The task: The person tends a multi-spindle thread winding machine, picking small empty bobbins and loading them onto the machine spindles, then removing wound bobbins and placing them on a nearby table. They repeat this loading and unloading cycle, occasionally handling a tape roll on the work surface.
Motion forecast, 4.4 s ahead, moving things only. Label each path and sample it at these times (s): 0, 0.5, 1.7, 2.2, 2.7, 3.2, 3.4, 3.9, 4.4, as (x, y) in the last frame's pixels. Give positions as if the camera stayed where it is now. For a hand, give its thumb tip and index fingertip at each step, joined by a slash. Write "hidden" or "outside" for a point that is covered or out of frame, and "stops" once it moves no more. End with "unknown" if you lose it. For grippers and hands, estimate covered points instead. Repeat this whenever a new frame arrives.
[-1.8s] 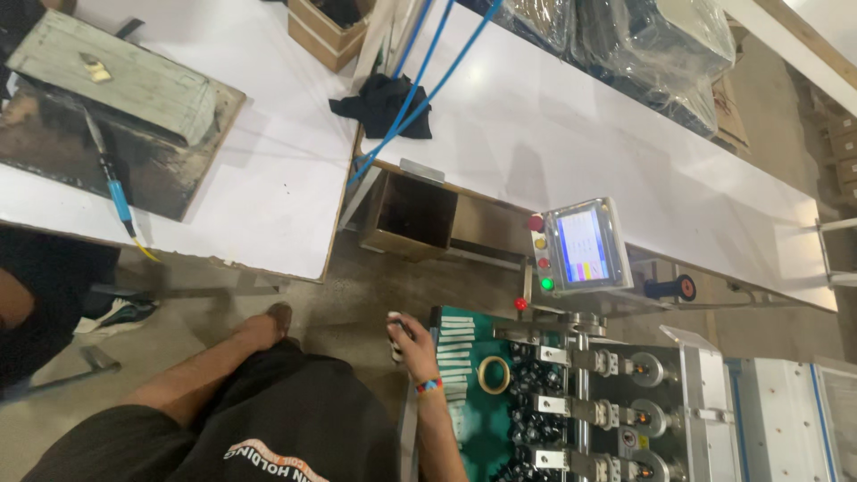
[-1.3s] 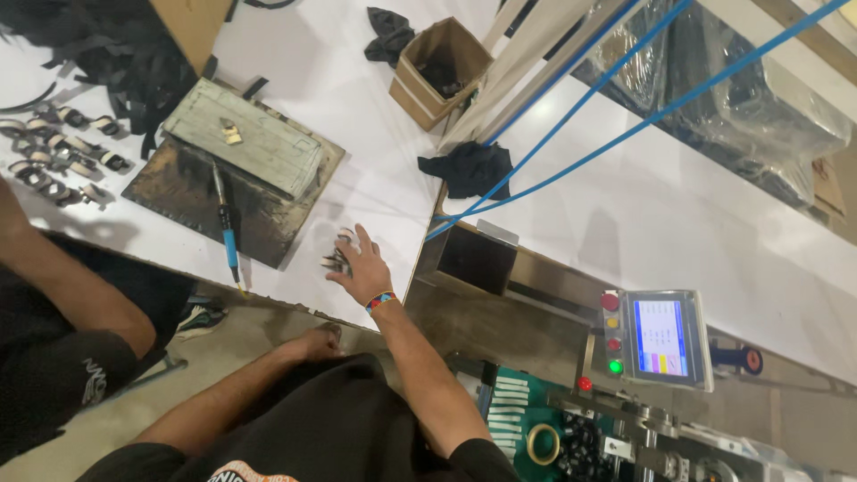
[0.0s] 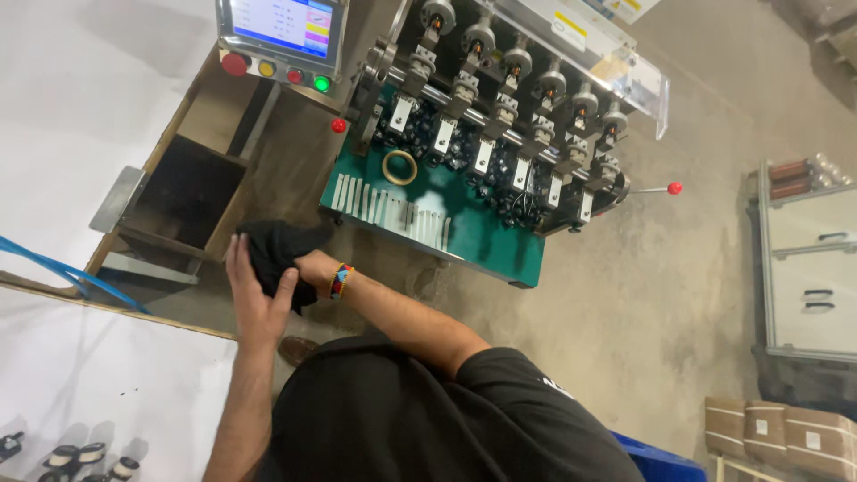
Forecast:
black cloth: (279, 257) (292, 270) (477, 260) (466, 238) (523, 263) (507, 256) (523, 262) (512, 252) (518, 251)
left hand: (295, 268)/(245, 236) (279, 265)/(276, 267) (439, 266)/(438, 268) (375, 304)/(359, 307) (347, 294)/(332, 306) (368, 268)/(353, 280) (367, 277)/(353, 286) (376, 289)/(366, 297) (374, 297)/(359, 299)
right hand: (267, 262)/(259, 257) (278, 278)/(285, 294) (484, 263)/(500, 246) (474, 232)/(479, 222) (519, 264)/(527, 248) (506, 247)/(508, 233) (519, 264)/(520, 244) (510, 245)/(511, 229) (513, 244)/(525, 228)

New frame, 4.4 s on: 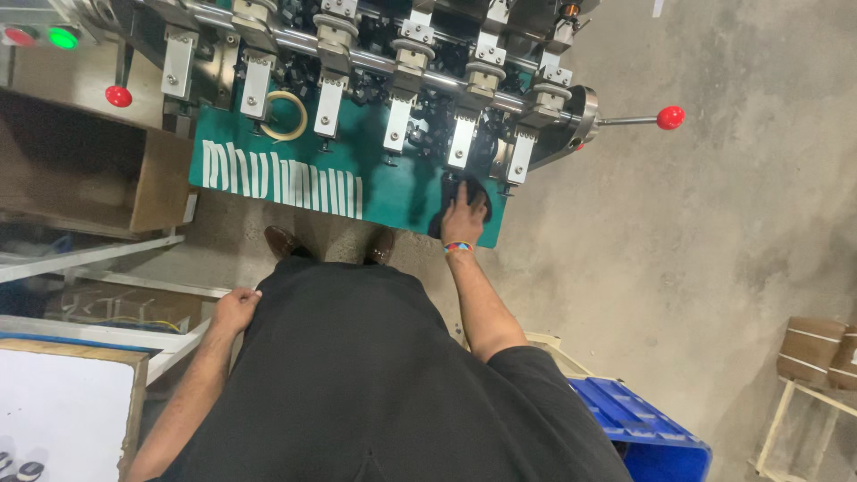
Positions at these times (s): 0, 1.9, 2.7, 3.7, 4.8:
black cloth: (462, 201) outside outside outside hidden
masking tape roll: (283, 115) (283, 115) (324, 189) (406, 254) (394, 268)
left hand: (271, 280)/(262, 280) outside (289, 201)/(296, 163) (430, 197)/(434, 187) (417, 201)/(413, 184)
right hand: (452, 194)/(466, 169) (279, 152)/(277, 131) (302, 197)/(314, 187) (418, 225)/(401, 239) (398, 231)/(385, 249)

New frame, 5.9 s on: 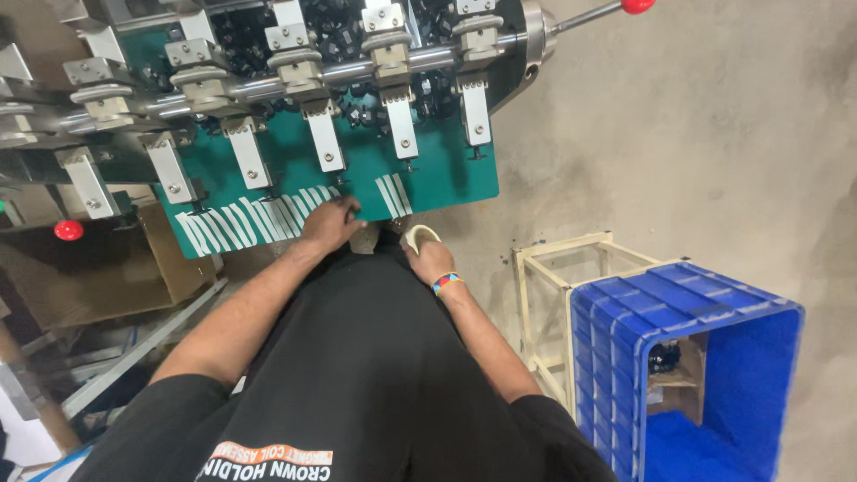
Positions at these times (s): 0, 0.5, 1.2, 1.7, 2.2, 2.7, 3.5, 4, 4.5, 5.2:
masking tape roll: (422, 241) (451, 156) (448, 154) (448, 154) (448, 154) (448, 154) (400, 203) (401, 224) (397, 243) (384, 249)
rotating six-holder shaft with red-knob handles: (261, 88) (261, 88) (261, 88) (297, 60) (288, 71) (282, 64) (258, 85) stops
short red-knob locking lever: (68, 230) (68, 230) (63, 217) (53, 208) (87, 211) (67, 216) (70, 227) stops
left hand: (369, 221)/(360, 203) (242, 241)/(237, 240) (2, 159)/(48, 186) (37, 165)/(84, 178) (35, 182)/(83, 165) outside/(61, 169) (381, 222)/(369, 183) (394, 237)/(383, 220) (379, 188)/(372, 181) (379, 235)/(367, 211)
right hand: (400, 240)/(410, 241) (444, 182)/(442, 167) outside outside (581, 46)/(579, 71) outside (401, 221)/(403, 207) (402, 243)/(402, 230) (393, 229)/(388, 246) (364, 253)/(371, 247)

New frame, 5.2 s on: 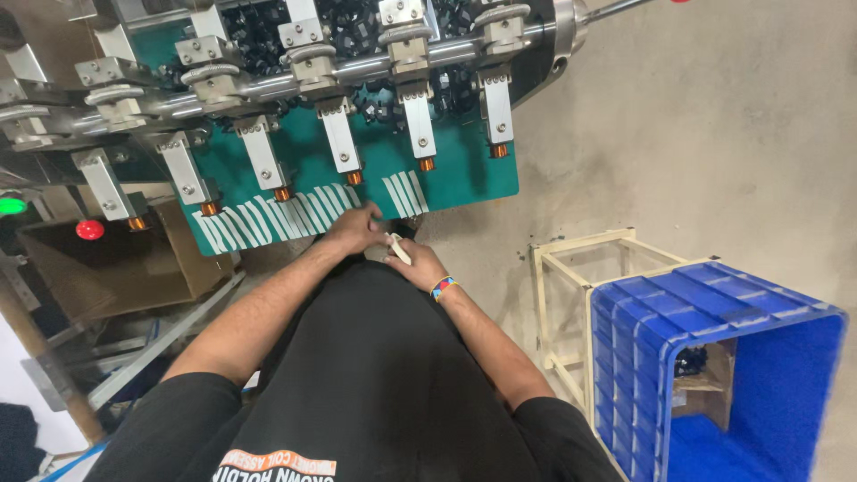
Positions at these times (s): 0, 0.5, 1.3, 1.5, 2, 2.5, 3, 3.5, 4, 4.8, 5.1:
masking tape roll: (399, 249) (399, 246) (396, 248) (389, 243) (389, 245) (423, 243) (286, 147) (271, 140) stops
strip of masking tape: hidden hidden hidden hidden (373, 212) (368, 194) stops
left hand: (394, 234)/(382, 210) (388, 172)/(385, 167) (377, 172)/(372, 174) (379, 197)/(366, 174) (365, 185)/(355, 163) (335, 235)/(325, 227) (296, 313)/(289, 318) (297, 307)/(306, 311) (261, 249)/(266, 245) (407, 91)/(423, 101) outside
right hand: (379, 254)/(386, 247) (387, 209)/(378, 233) (385, 217)/(379, 240) (372, 227)/(378, 245) (380, 225)/(374, 244) (395, 249)/(406, 245) (298, 202)/(276, 177) (427, 117)/(431, 99) (414, 77)/(423, 60) (640, 39)/outside outside

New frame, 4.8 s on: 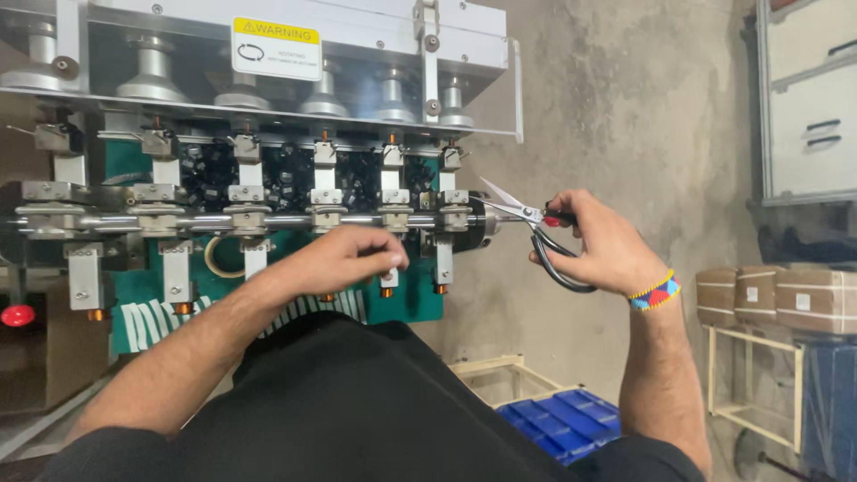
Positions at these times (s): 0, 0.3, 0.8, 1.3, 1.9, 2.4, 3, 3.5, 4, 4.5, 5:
black-handled scissors: (538, 228) (526, 199) (511, 198) (522, 204) (448, 207) (452, 215) (472, 244) (469, 239) (381, 204) (391, 209) (298, 196)
left hand: (395, 259)/(401, 264) (464, 177)/(456, 175) (466, 167)/(453, 171) (436, 181)/(422, 183) (400, 162)/(388, 169) (409, 162)/(400, 156) (399, 173)/(391, 169) (389, 176)/(381, 169) (344, 166)/(330, 170) (314, 166)/(300, 170) (269, 154)/(254, 157)
right hand: (531, 259)/(551, 213) (525, 218)/(529, 184) (515, 209)/(513, 186) (528, 227)/(527, 187) (455, 218)/(453, 186) (462, 228)/(457, 196) (481, 260)/(476, 231) (477, 260)/(473, 220) (389, 224)/(387, 179) (401, 228)/(398, 191) (310, 220)/(306, 169)

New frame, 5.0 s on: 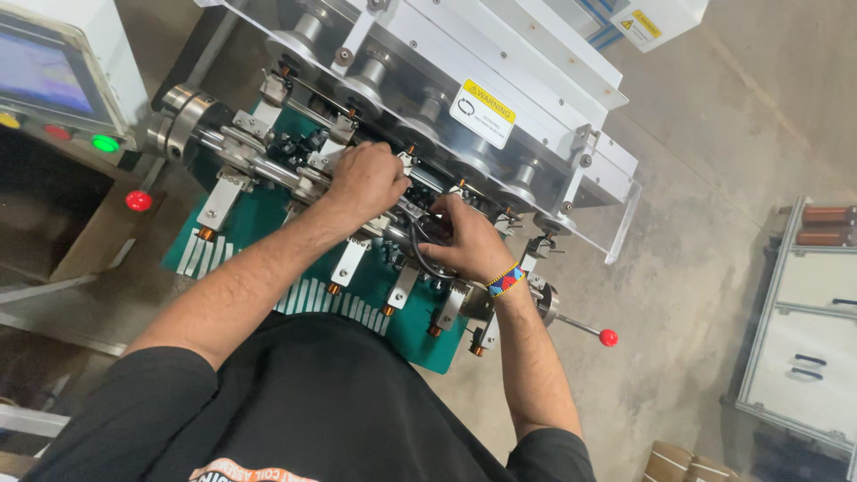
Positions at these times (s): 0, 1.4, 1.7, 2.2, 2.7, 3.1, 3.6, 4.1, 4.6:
black-handled scissors: (420, 228) (305, 170) (292, 167) (359, 352) hidden hidden hidden hidden hidden
copper-wound bobbin: (477, 349) (477, 349) (477, 349) (477, 349) (477, 349) (477, 349) (477, 349) (472, 353) (378, 405)
left hand: (408, 182)/(394, 178) (271, 100)/(255, 99) (286, 108)/(275, 110) (238, 92)/(230, 91) (305, 193)/(307, 180) (471, 335)/(475, 317) (479, 383)/(476, 379) (408, 389)/(411, 383) (371, 402)/(389, 389)
right hand: (421, 251)/(436, 210) (303, 197)/(332, 157) (295, 191)/(314, 159) (353, 348)/(361, 336) (468, 276)/(473, 277) (390, 351)/(394, 342) (452, 387)/(449, 379) (469, 334)/(450, 333) (386, 371)/(372, 398)

